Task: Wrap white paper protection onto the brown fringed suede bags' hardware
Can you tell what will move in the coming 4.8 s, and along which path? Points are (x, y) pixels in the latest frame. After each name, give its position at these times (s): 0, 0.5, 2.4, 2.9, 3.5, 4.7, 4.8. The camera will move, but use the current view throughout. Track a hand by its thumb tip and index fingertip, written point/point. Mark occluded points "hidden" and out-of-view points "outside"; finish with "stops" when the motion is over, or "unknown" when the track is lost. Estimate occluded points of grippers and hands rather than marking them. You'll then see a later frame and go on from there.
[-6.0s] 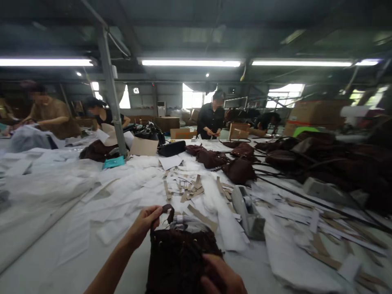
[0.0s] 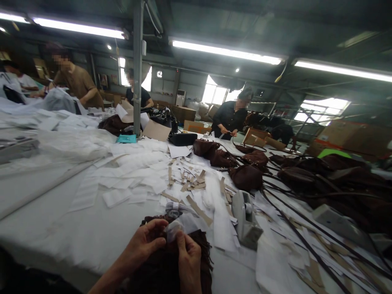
brown fringed suede bag: (171, 261) (169, 255) (170, 230) (168, 240) (163, 242) stops
white protective paper sleeve: (182, 225) (181, 223) (181, 210) (172, 214) (167, 210) (161, 210) (160, 210)
left hand: (165, 238)/(167, 224) (166, 232)/(169, 236) (163, 223)/(165, 214) (157, 222)/(159, 230) (154, 222)/(155, 229) (147, 226)/(150, 220) (146, 234)/(149, 229)
right hand: (179, 230)/(171, 240) (177, 227)/(168, 236) (173, 213)/(169, 218) (158, 220)/(157, 222) (162, 222)/(160, 230) (162, 227)/(161, 230) (162, 227)/(162, 230)

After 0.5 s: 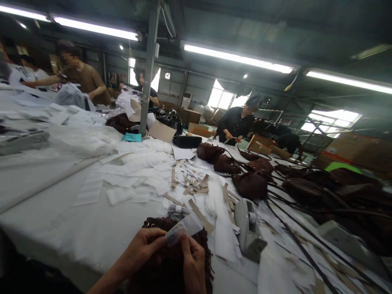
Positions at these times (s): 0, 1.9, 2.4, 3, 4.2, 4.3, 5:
brown fringed suede bag: (171, 261) (173, 235) (170, 244) (165, 246) stops
white protective paper sleeve: (184, 229) (185, 215) (175, 218) (170, 213) (164, 213) (162, 213) (172, 221)
left hand: (169, 237)/(172, 241) (166, 227)/(168, 218) (160, 225)/(162, 233) (157, 225)/(158, 232) (150, 228)/(153, 222) (149, 237)/(151, 231) (158, 222)/(157, 231)
right hand: (181, 233)/(171, 240) (177, 217)/(172, 221) (161, 223)/(159, 225) (165, 225)/(162, 233) (164, 231)/(162, 233) (165, 231)/(163, 233) (160, 232)/(157, 235)

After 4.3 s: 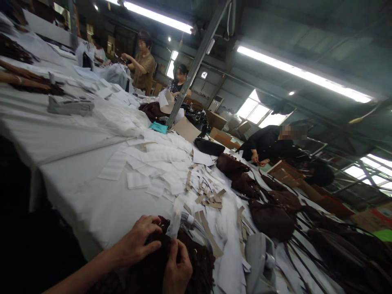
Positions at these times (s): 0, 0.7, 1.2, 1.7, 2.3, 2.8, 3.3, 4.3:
brown fringed suede bag: (171, 261) (176, 266) (176, 268) (170, 265) (172, 264) (169, 262) (169, 256) (167, 269)
white protective paper sleeve: (175, 219) (187, 237) (176, 235) (178, 234) (177, 232) (175, 228) (173, 222) (170, 248)
left hand: (158, 241)/(161, 236) (172, 232)/(168, 241) (164, 232)/(164, 233) (154, 241)/(158, 246) (162, 236)/(163, 245) (152, 242)/(161, 230) (158, 228)/(160, 233) (156, 250)/(160, 256)
right hand: (174, 241)/(171, 241) (173, 244)/(168, 244) (164, 246)/(159, 246) (169, 246)/(166, 244) (169, 245)/(175, 244) (169, 239)/(169, 239) (159, 235)/(156, 237) (193, 237)/(190, 230)

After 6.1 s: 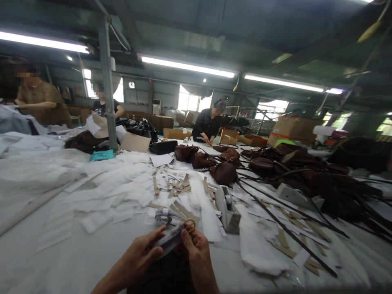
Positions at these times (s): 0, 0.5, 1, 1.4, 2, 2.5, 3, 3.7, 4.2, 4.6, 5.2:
brown fringed suede bag: (168, 274) (163, 273) (164, 260) (164, 255) (165, 254) (166, 253) (162, 254) (163, 266) (165, 255) (165, 254) (164, 258)
white protective paper sleeve: (171, 239) (161, 236) (153, 227) (151, 218) (151, 215) (149, 216) (147, 210) (164, 224) (160, 220) (173, 211) (167, 209)
left hand: (159, 247)/(163, 237) (165, 240)/(160, 253) (149, 232)/(144, 244) (147, 224)/(147, 238) (148, 217)/(147, 231) (148, 216)/(149, 233) (141, 208)/(137, 221) (144, 241)/(149, 239) (154, 221)/(160, 209) (178, 211)/(175, 217) (170, 213)/(166, 218)
right hand: (182, 229)/(179, 228) (167, 233)/(165, 229) (165, 199)/(162, 212) (162, 193)/(158, 202) (163, 197)/(157, 205) (166, 195)/(158, 204) (158, 209)/(155, 209) (185, 217)/(185, 217) (183, 211)/(181, 209) (180, 209)/(181, 208) (175, 201)/(175, 202)

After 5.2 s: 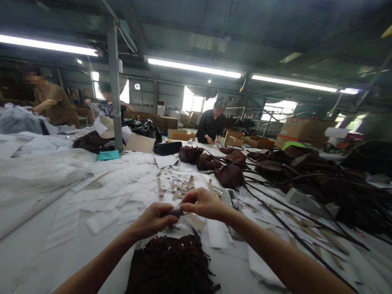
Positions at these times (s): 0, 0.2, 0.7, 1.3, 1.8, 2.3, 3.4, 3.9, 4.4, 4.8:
brown fringed suede bag: (170, 266) (169, 264) (167, 260) (170, 259) (171, 263) (153, 250) (166, 270) (169, 267) (170, 268) (171, 271)
white protective paper sleeve: (173, 214) (171, 212) (167, 210) (166, 210) (170, 220) hidden (157, 218) (157, 219) (154, 226) (153, 231)
left hand: (177, 218)/(172, 223) (174, 217)/(170, 224) (169, 218)/(168, 220) (171, 214)/(166, 219) (176, 225)/(170, 230) (170, 234)/(171, 216) (150, 225)/(149, 228) (152, 223)/(154, 222) (153, 228)/(156, 224) (153, 232)/(154, 234)
right hand: (182, 205)/(182, 207) (180, 205)/(183, 212) (175, 213)/(170, 204) (176, 209)/(174, 207) (175, 212)/(169, 206) (170, 238)/(163, 219) (169, 217)/(166, 214) (159, 221)/(158, 220) (154, 227)/(152, 225) (154, 232)/(152, 229)

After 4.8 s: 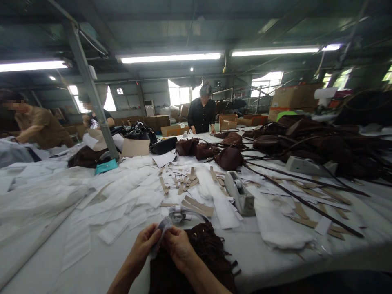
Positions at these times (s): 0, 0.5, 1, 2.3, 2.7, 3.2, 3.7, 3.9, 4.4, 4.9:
brown fringed suede bag: (187, 261) (189, 263) (191, 264) (192, 273) (188, 266) (186, 247) (176, 236) (175, 235) (175, 238) (181, 238)
white protective paper sleeve: (162, 229) (159, 229) (168, 235) (172, 238) (172, 236) (176, 233) stops
tan cardboard strip: (170, 204) (170, 204) (170, 204) (170, 204) (170, 204) (170, 204) (170, 204) (168, 204) (174, 201) (182, 191)
left hand: (163, 229)/(165, 231) (161, 225)/(162, 226) (174, 231)/(173, 233) (172, 236)/(174, 236) stops
right hand: (164, 229)/(162, 227) (170, 226)/(168, 231) (173, 228)/(172, 236) (174, 230)/(173, 237) (174, 228)/(172, 234) (185, 211)/(186, 220) (169, 202)/(169, 197) (170, 205)/(170, 200) (171, 199)/(171, 199) (178, 186)/(178, 187)

